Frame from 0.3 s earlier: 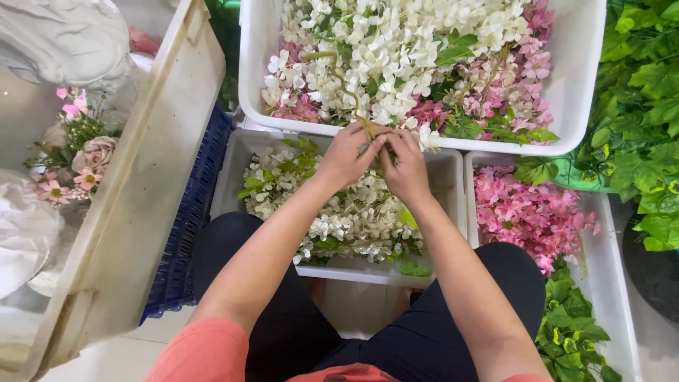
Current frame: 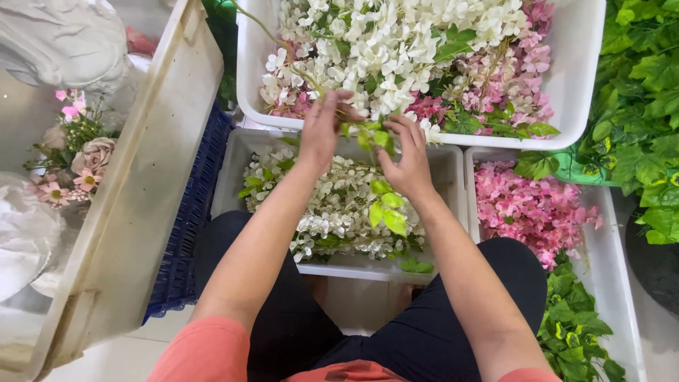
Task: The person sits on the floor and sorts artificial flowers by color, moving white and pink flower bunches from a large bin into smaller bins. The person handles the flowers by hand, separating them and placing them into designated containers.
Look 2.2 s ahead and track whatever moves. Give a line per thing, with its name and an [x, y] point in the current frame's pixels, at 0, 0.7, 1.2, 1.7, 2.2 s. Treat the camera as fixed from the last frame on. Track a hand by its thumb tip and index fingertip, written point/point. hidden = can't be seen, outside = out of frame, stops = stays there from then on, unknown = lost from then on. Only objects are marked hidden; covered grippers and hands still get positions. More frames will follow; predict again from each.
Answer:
white artificial flower stem with green leaves: [359, 123] [342, 151] [356, 141] [373, 134] [346, 135]
left hand: [331, 94]/[352, 95] [333, 92]/[354, 102] [361, 118]/[362, 114] [374, 137]/[366, 131] [338, 104]/[339, 130]
right hand: [377, 147]/[383, 125] [372, 182]/[379, 178] [364, 164]/[368, 169] [376, 160]/[373, 177] [384, 156]/[379, 135]

